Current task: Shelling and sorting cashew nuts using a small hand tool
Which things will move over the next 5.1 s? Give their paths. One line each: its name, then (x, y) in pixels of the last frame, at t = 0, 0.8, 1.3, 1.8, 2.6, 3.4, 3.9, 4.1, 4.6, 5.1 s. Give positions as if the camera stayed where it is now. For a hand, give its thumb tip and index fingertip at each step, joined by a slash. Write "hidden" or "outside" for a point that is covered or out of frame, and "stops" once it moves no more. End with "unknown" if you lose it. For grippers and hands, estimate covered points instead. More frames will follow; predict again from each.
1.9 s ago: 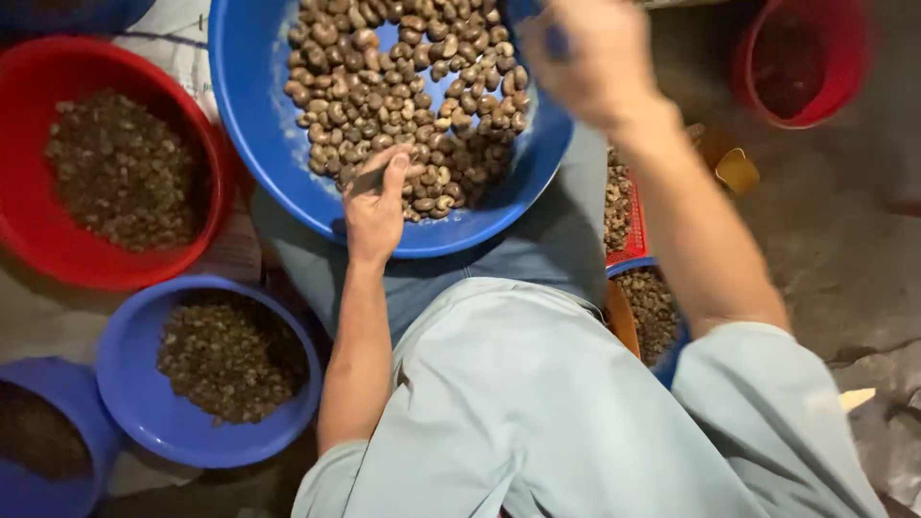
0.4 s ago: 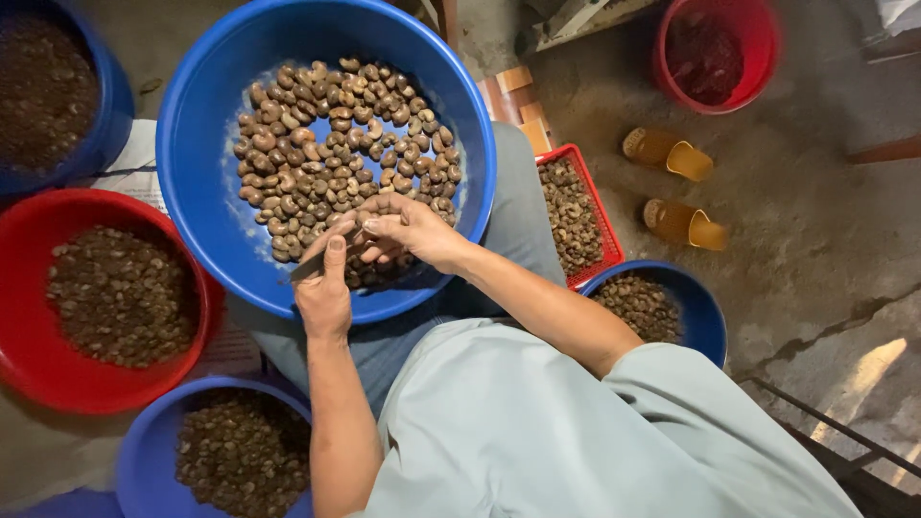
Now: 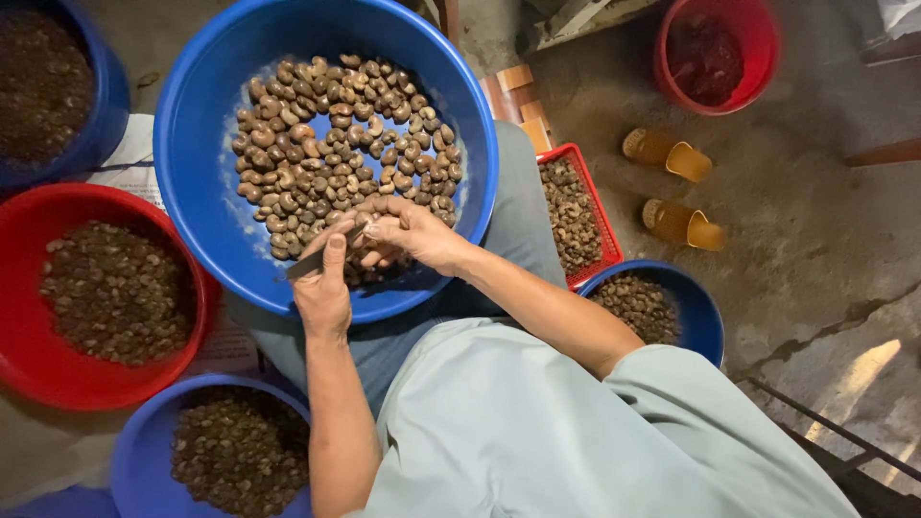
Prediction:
left hand: (332, 234)/(343, 223) (351, 234)/(361, 223) (350, 232)/(361, 223) (354, 230)/(362, 221) (351, 236)/(361, 224) (337, 231)/(349, 219) stops
right hand: (365, 229)/(356, 212) (375, 230)/(365, 207) (372, 228)/(366, 201) (375, 236)/(373, 212) (610, 265)/(617, 259) (425, 145)/(424, 143) (416, 158)/(413, 147) (404, 167)/(405, 156) (371, 223)/(365, 224) (369, 227)/(359, 214)

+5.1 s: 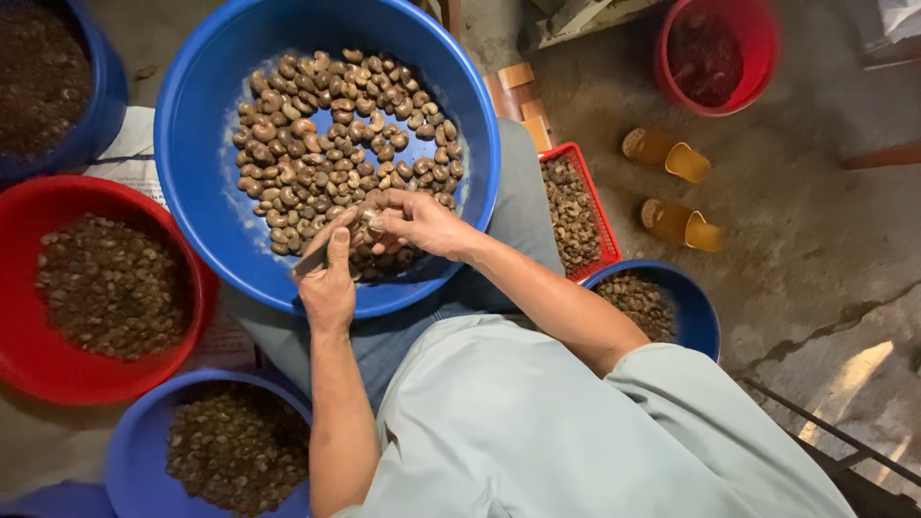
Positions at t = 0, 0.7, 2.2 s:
right hand: (372, 222)/(362, 209) (373, 226)/(367, 215) (622, 295)/(632, 283)

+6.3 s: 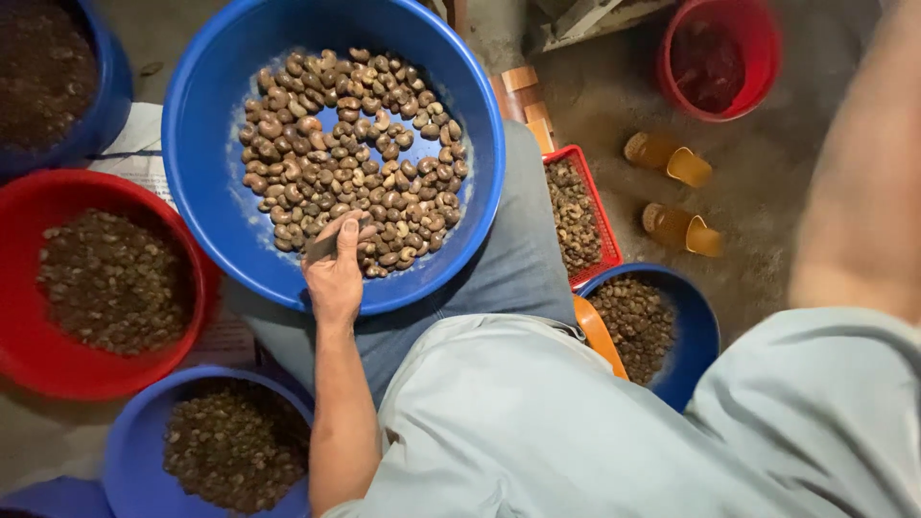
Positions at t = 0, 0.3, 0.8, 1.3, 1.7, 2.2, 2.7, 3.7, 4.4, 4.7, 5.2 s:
left hand: (350, 221)/(359, 214) (342, 220)/(354, 214) (345, 218)/(355, 210) (343, 217)/(353, 208) (329, 218)/(338, 202) (338, 215)/(352, 201) (336, 219)/(345, 206) (336, 221)/(347, 206) stops
right hand: (722, 2)/(693, 14) (399, 86)/(388, 60) (379, 143)/(376, 134) (377, 158)/(373, 137) (365, 168)/(376, 157) (371, 213)/(369, 208) (370, 209)/(364, 195) (369, 215)/(362, 193) (369, 217)/(362, 196) (374, 212)/(366, 190) (377, 208)/(365, 188)

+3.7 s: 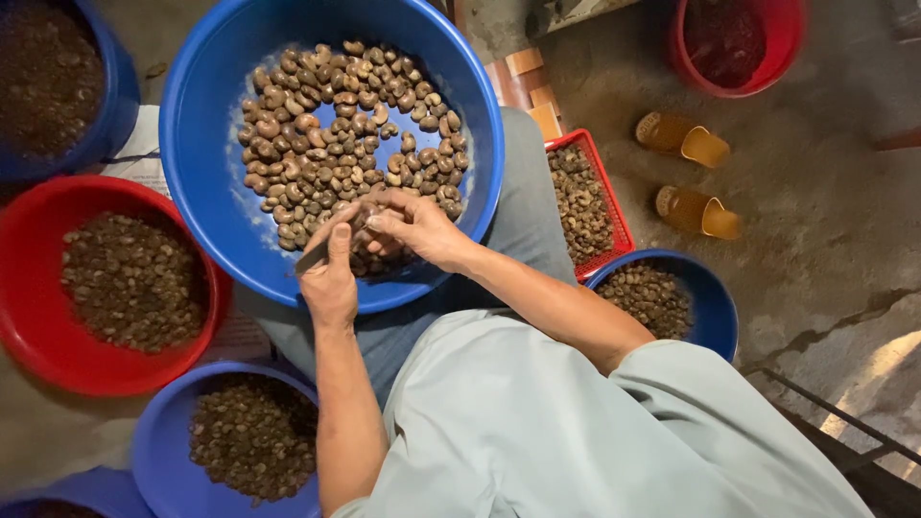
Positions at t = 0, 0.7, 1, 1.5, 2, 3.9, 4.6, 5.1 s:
right hand: (371, 218)/(363, 195) (371, 221)/(363, 199) (376, 215)/(367, 191) (378, 211)/(367, 190) (375, 233)/(377, 208) (373, 118)/(380, 125) (350, 175)/(362, 173) (380, 210)/(369, 203)

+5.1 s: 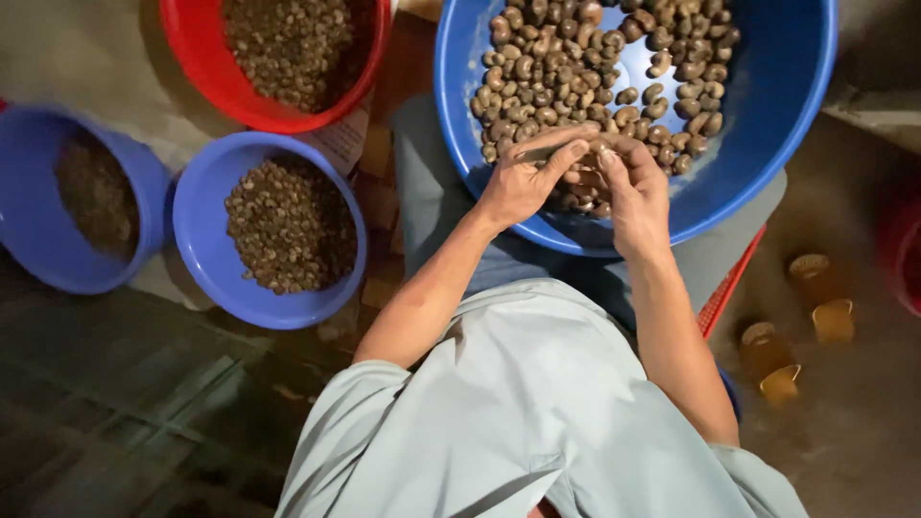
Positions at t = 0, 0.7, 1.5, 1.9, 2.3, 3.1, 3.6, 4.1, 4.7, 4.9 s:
right hand: (606, 151)/(600, 135) (599, 156)/(609, 148) (584, 165)/(601, 144) (605, 163)/(626, 141) (754, 284)/(768, 284) (793, 256)/(815, 239) (633, 53)/(622, 32) (626, 78)/(637, 40) (606, 155)/(621, 124) (597, 159)/(618, 125)

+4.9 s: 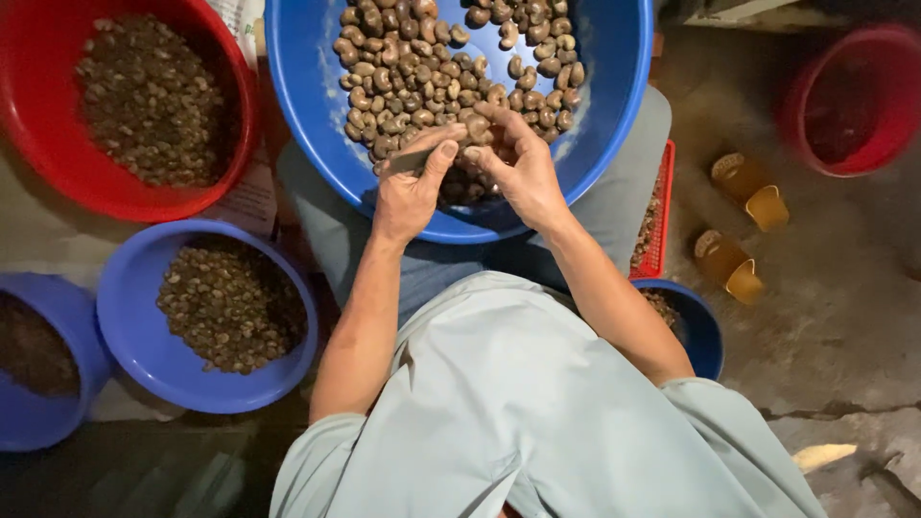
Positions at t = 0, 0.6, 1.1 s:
brown cashew nut: (476, 129) (470, 143) (472, 148)
right hand: (471, 147)/(478, 109) (466, 157)/(467, 119) (462, 160)/(463, 124)

